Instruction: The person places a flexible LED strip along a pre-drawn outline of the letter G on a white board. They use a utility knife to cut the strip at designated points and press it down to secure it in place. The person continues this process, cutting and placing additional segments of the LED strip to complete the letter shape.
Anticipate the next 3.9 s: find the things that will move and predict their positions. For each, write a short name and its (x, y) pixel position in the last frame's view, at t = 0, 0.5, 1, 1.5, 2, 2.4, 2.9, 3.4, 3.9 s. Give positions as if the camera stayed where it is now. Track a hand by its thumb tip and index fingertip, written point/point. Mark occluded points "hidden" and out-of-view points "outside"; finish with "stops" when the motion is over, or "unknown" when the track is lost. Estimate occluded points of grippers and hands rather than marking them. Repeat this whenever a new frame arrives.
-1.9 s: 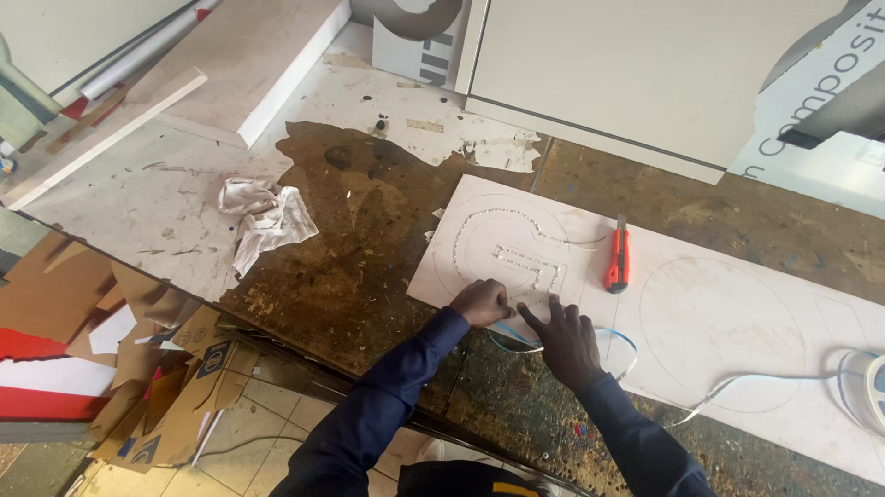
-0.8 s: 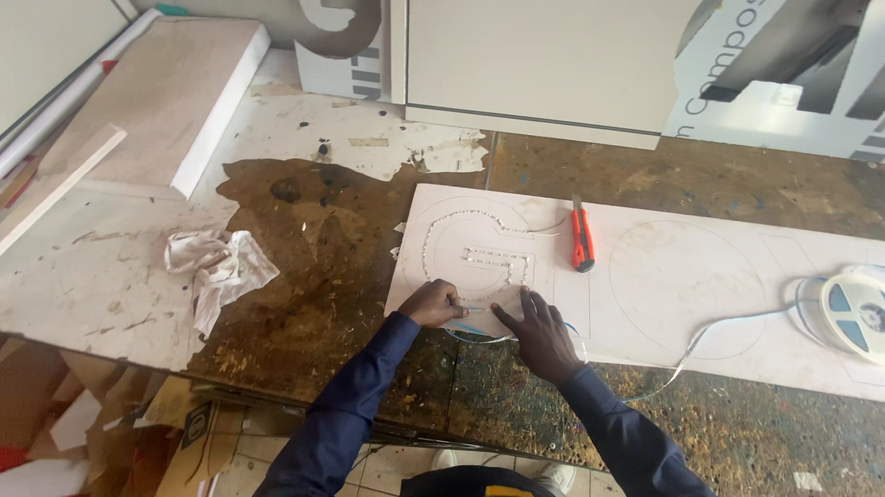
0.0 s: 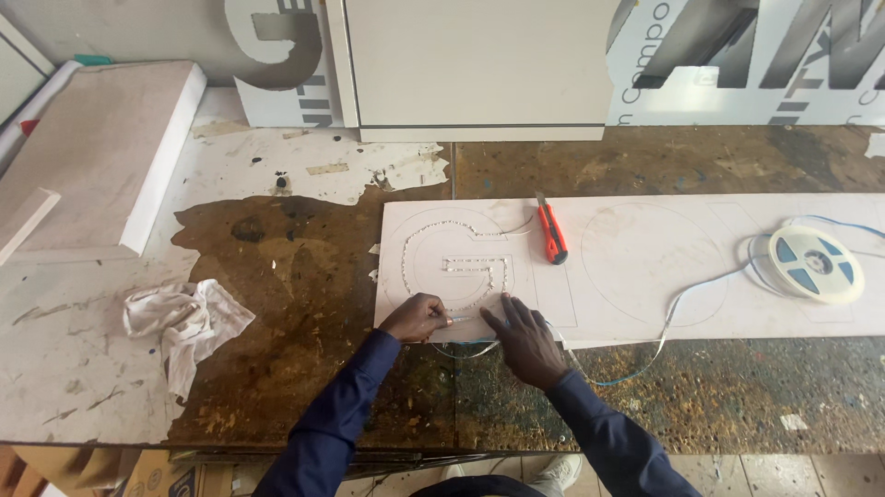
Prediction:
flexible white LED strip: (462, 319) (452, 316) (449, 319) (448, 314) (444, 321) (445, 322) (439, 319) (435, 319) (425, 303)
blue adhesive backing ribbon: (463, 342) (446, 330) (436, 331) (479, 364) (477, 359) (481, 359) (472, 349) (463, 346) (416, 297)
left hand: (445, 323)/(445, 322) (433, 319)/(428, 317) (430, 323)/(422, 319) (426, 314)/(421, 314) (426, 324)/(419, 323) (427, 326)/(420, 324) (415, 319)/(408, 316) (410, 314)/(406, 312) (375, 240)/(373, 243)
right hand: (507, 338)/(481, 311) (503, 340)/(480, 314) (498, 340)/(471, 317) (493, 336)/(478, 318) (491, 339)/(474, 320) (497, 339)/(466, 322) (505, 346)/(463, 321) (498, 354)/(457, 325) (462, 332)/(457, 330)

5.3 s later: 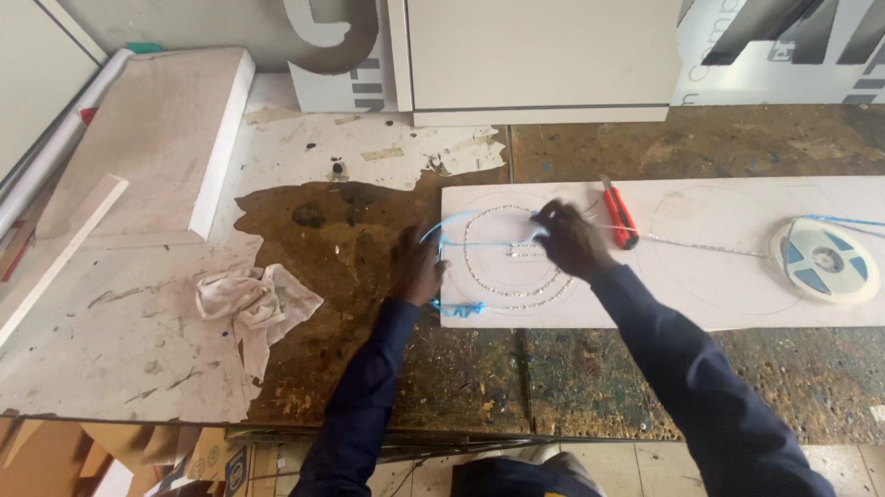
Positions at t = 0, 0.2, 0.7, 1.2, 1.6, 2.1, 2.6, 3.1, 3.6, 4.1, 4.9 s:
blue adhesive backing ribbon: (477, 244) (538, 213) (538, 213) (538, 215) (538, 215) (500, 244) stops
left hand: (445, 262)/(440, 230) (491, 306)/(489, 290) (477, 294)/(476, 289) (455, 256)/(453, 260) (454, 255)/(463, 250) (496, 286)/(495, 281) (484, 293)/(477, 293) (481, 298)/(469, 294) (478, 291)/(466, 291) (471, 289)/(463, 287) (469, 273)/(467, 268)
right hand: (534, 239)/(532, 222) (506, 285)/(503, 278) (504, 297)/(499, 285) (504, 304)/(504, 301) (507, 310)/(507, 304) (509, 316)/(511, 307) (509, 310)/(514, 301) (516, 305)/(517, 312) (522, 322)/(503, 312) (516, 334)/(494, 309) (501, 333)/(484, 304)

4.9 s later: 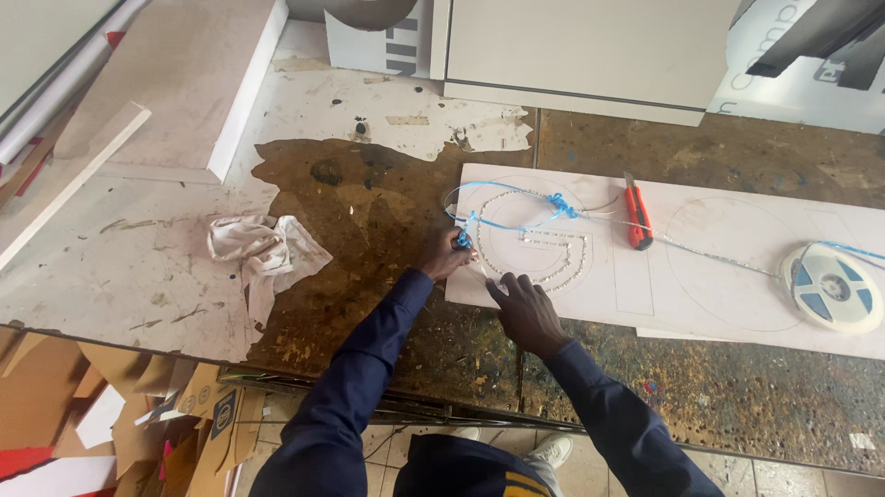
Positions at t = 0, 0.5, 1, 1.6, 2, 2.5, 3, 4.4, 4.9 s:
flexible white LED strip: (481, 272) (479, 273) (473, 269) (471, 261) (470, 259) (467, 253) (466, 247) (465, 234) (469, 225)
left hand: (476, 252)/(475, 248) (469, 255)/(467, 244) (462, 254)/(461, 243) (463, 252)/(463, 238) (462, 247)/(464, 236) (463, 235)/(464, 225) (475, 228)/(469, 215) (475, 215)/(473, 193) (479, 203)/(479, 186)
right hand: (500, 315)/(486, 284) (502, 317)/(488, 281) (497, 314)/(483, 275) (495, 315)/(480, 273) (496, 314)/(476, 270) (477, 300)/(470, 263) (473, 290)/(468, 256) (465, 273)/(459, 244) (466, 278)/(460, 242)

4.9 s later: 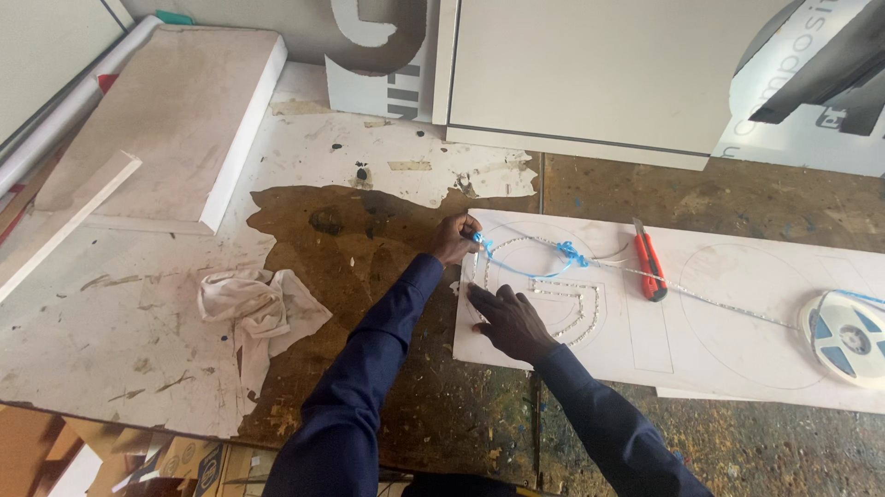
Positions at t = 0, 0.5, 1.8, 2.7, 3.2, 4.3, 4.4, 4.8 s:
blue adhesive backing ribbon: (528, 273) (530, 262) (529, 243) (539, 236) (538, 220) (583, 228) stops
left hand: (483, 247)/(482, 230) (478, 236)/(475, 219) (484, 237)/(489, 210) (484, 266)/(484, 247) (491, 268)/(485, 252) (479, 269)/(483, 237) (480, 271)/(479, 247) (471, 263)/(475, 259)
right hand: (473, 331)/(465, 292) (470, 335)/(465, 285) (467, 335)/(462, 277) (491, 248)/(485, 243) (490, 259)/(484, 252) (507, 225)/(500, 209) (490, 231)/(491, 213) (495, 241)/(495, 239)

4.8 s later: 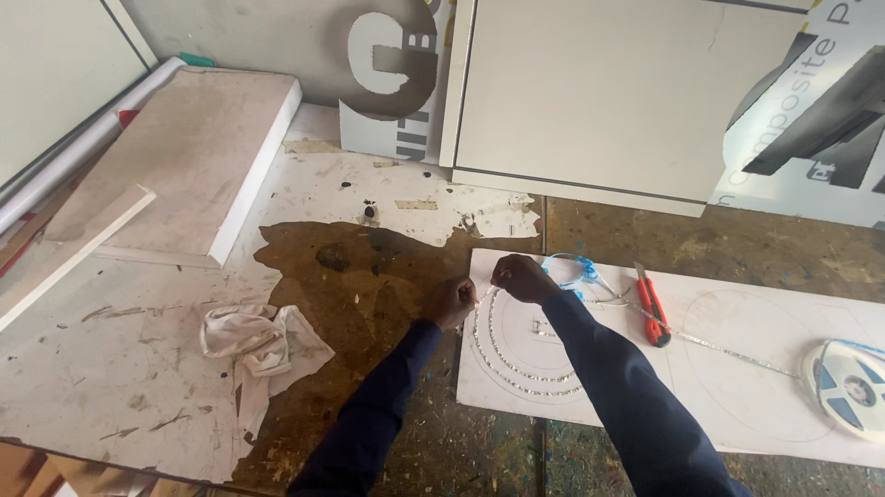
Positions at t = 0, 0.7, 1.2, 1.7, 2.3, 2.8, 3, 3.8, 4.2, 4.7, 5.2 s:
flexible white LED strip: (478, 304) (481, 298) (483, 296) (484, 295) (483, 291) (491, 285) (492, 288) (502, 278) (509, 278) (521, 285) (525, 280)
blue adhesive backing ribbon: (578, 277) (578, 277) (578, 277) (578, 277) (578, 277) (578, 277) (578, 277) (578, 277) (578, 277) (594, 268) (591, 269)
left hand: (469, 302)/(473, 298) (472, 300)/(474, 298) (472, 299)/(474, 297) (477, 297)/(475, 295) (482, 297)/(489, 291) (482, 293)/(487, 294) (483, 294)/(489, 294) (505, 313)/(504, 283) (507, 317)/(507, 280) (507, 320)/(512, 288) (514, 320)/(516, 286)
right hand: (493, 281)/(493, 279) (490, 281)/(492, 278) (489, 282)/(493, 278) (491, 283)/(493, 280) (488, 283)/(488, 264) (501, 276)/(498, 272) (503, 278)/(498, 273) (504, 280)/(497, 274) (508, 278)/(501, 268) (535, 267)/(534, 272) (534, 274)/(531, 276)

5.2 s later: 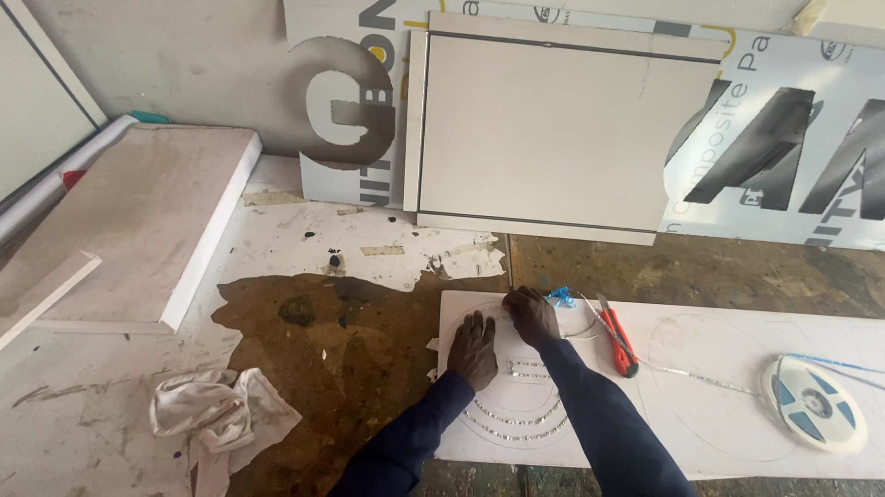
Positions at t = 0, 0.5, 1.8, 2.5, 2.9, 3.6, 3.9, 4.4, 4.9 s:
flexible white LED strip: (499, 311) (497, 311) (520, 323) (502, 308) (500, 309) (502, 309) (502, 310) (508, 305) (514, 305)
blue adhesive backing ribbon: (560, 297) (559, 301) (597, 306) (579, 316) stops
left hand: (492, 351)/(491, 317) (498, 352)/(496, 321) (492, 342)/(493, 303) (495, 348)/(493, 307) (496, 345)/(491, 308) (496, 341)/(494, 308) (505, 339)/(500, 309) (508, 337)/(497, 309) (511, 334)/(501, 309)
right hand: (507, 304)/(504, 306) (506, 308)/(504, 307) (559, 319)/(554, 302) (508, 304)/(505, 306) (509, 307)/(504, 308) (508, 311)/(502, 310) (508, 312)/(501, 311) (523, 301)/(512, 301) (531, 303)/(521, 306)

